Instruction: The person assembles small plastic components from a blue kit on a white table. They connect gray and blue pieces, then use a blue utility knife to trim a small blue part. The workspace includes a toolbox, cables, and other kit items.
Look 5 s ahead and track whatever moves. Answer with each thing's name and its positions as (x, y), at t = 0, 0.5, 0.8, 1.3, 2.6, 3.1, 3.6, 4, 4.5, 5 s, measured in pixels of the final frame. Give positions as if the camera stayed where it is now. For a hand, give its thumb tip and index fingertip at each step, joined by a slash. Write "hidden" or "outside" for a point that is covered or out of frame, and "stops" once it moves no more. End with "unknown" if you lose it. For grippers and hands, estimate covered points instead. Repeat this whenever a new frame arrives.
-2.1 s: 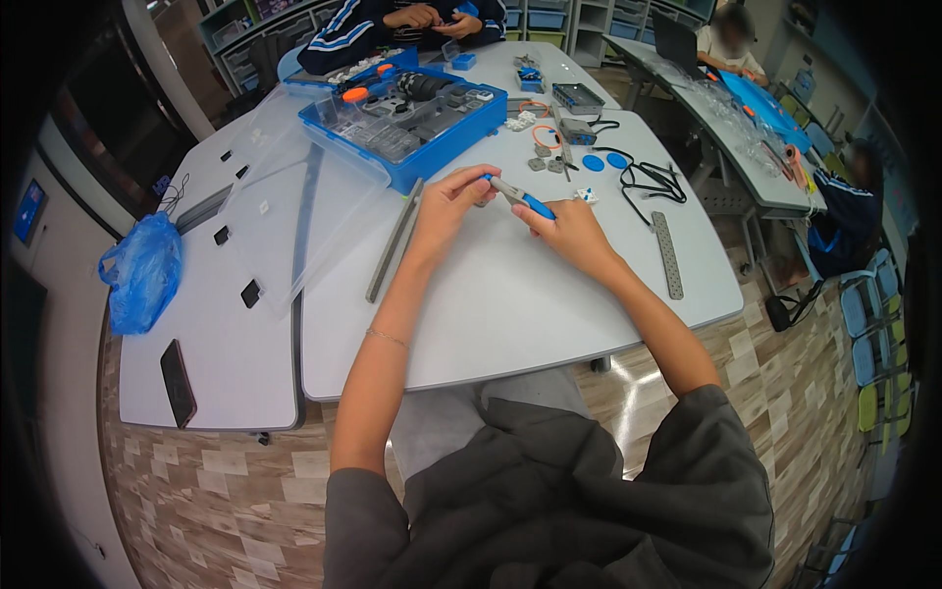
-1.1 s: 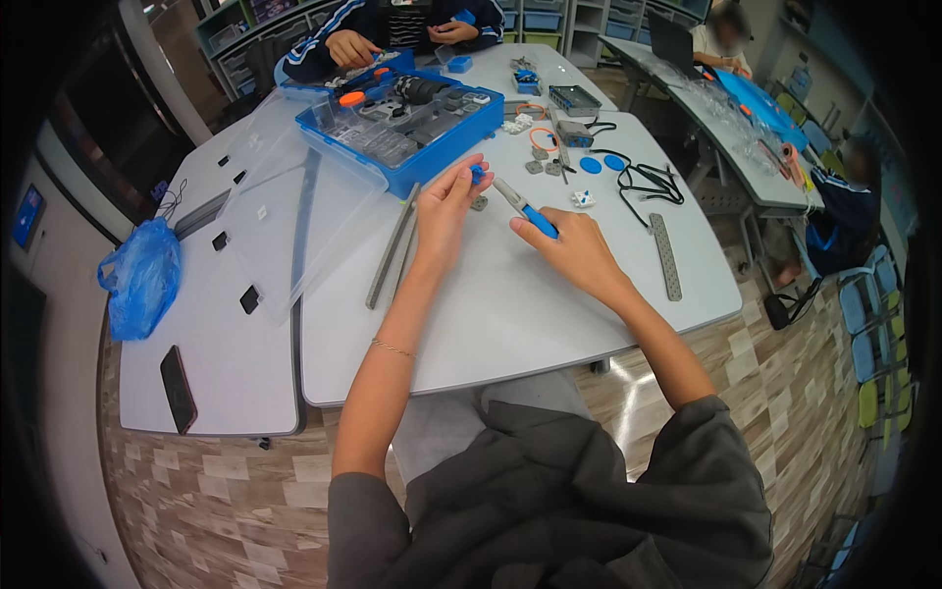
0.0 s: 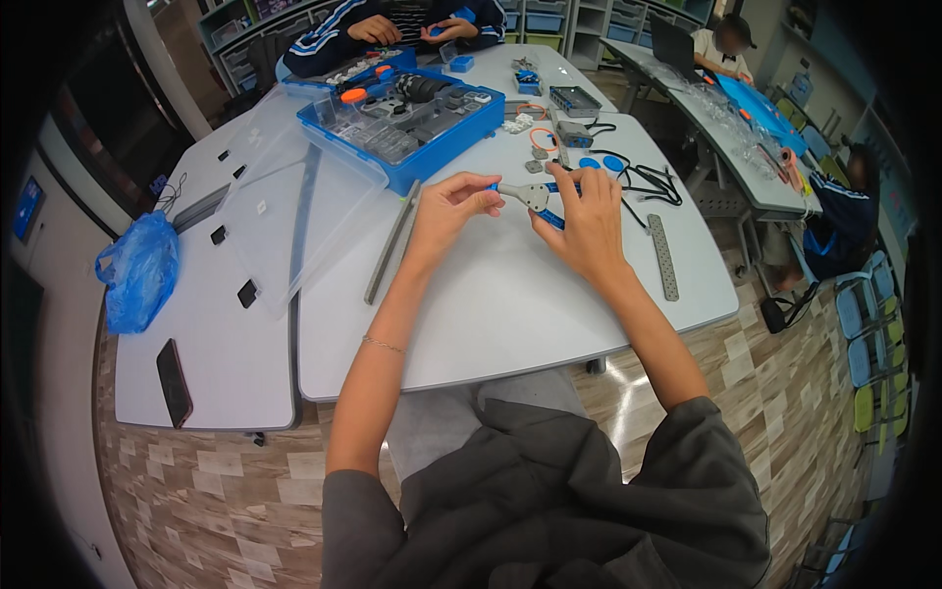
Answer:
gray pliers with blue handles: (536, 199) (536, 206) (530, 206) (519, 224) (518, 216) (534, 207) (536, 197) (536, 184) (549, 167) (531, 204)
small blue connector piece: (492, 187) (493, 196) (492, 187) (493, 181) hidden (457, 188) (458, 202) stops
tiny blue pin: hidden hidden hidden hidden hidden (503, 180) (506, 185) (507, 170) (521, 145) (497, 201)
left hand: (497, 197)/(500, 181) (499, 206)/(500, 186) (497, 197)/(501, 176) (493, 184)/(501, 173) (474, 171)/(477, 199) (449, 165)/(467, 184) (454, 187)/(473, 196) (456, 189)/(475, 200) (456, 189)/(470, 201) (451, 190)/(465, 198)
right hand: (539, 215)/(554, 169) (533, 221)/(550, 187) (524, 218)/(548, 221) (526, 200)/(520, 255) (512, 228)/(541, 232) (528, 211)/(540, 242) (531, 208)/(565, 214) (533, 197)/(564, 200) (541, 176)/(564, 195) (530, 218)/(554, 201)

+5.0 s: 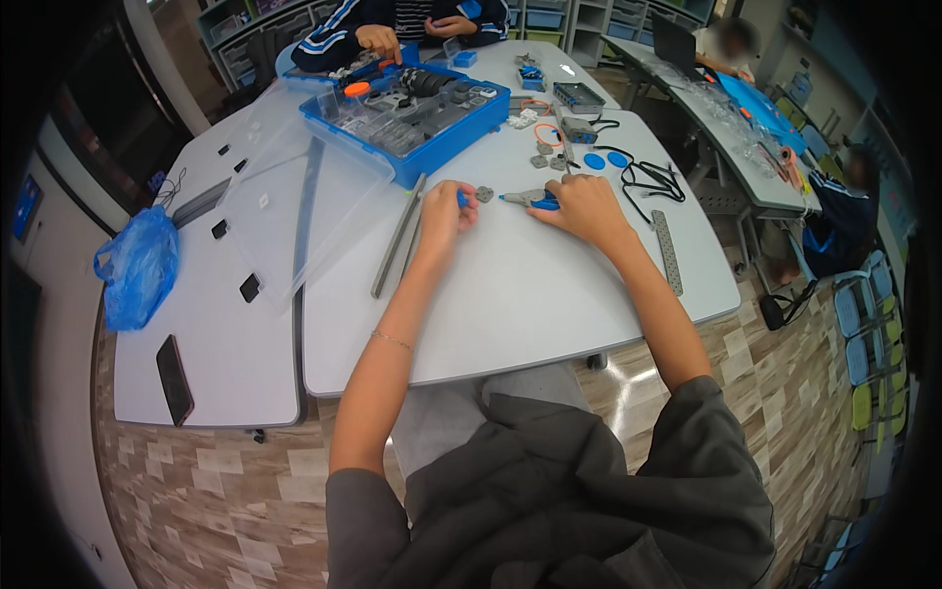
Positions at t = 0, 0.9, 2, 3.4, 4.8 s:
gray pliers with blue handles: (536, 199) (539, 194) (510, 210) (492, 227) (556, 208)
tiny blue pin: (502, 196) (497, 198) hidden hidden (512, 220)
left hand: (457, 184)/(471, 192) (489, 195)/(488, 206) (461, 166)/(475, 209) (443, 148)/(456, 186) (450, 151)/(465, 186)
right hand: (536, 212)/(559, 196) (542, 210)/(544, 178) (518, 224)/(524, 192) (503, 203)/(493, 259) (562, 222)/(568, 191)

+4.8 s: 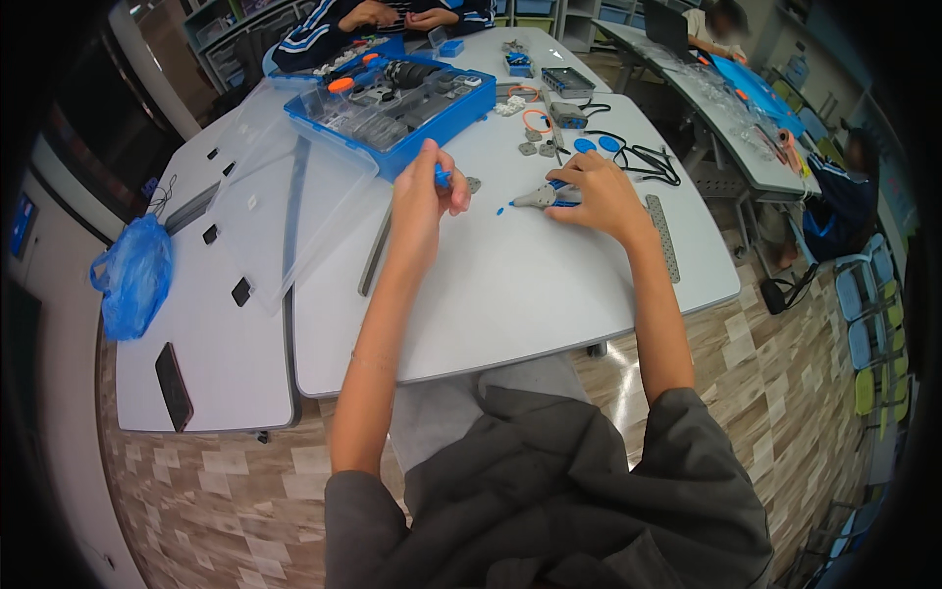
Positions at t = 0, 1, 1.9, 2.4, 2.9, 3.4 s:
gray pliers with blue handles: (546, 196) (541, 195) (547, 189) (536, 190) (553, 179) (798, 431)
small blue connector piece: (440, 175) hidden (480, 277) hidden hidden hidden
tiny blue pin: (511, 203) (502, 201) (515, 191) (509, 196) (517, 200) (530, 207)
left hand: (430, 144)/(447, 178) (708, 575)/outside (483, 241)/(489, 252) (491, 198)/(490, 198) (479, 208)/(475, 198) (262, 296)/(263, 292)
right hand: (553, 211)/(558, 179) (551, 206)/(548, 172) (553, 203)/(554, 172) (543, 208)/(543, 177) (555, 192)/(563, 163) (872, 379)/(858, 402)

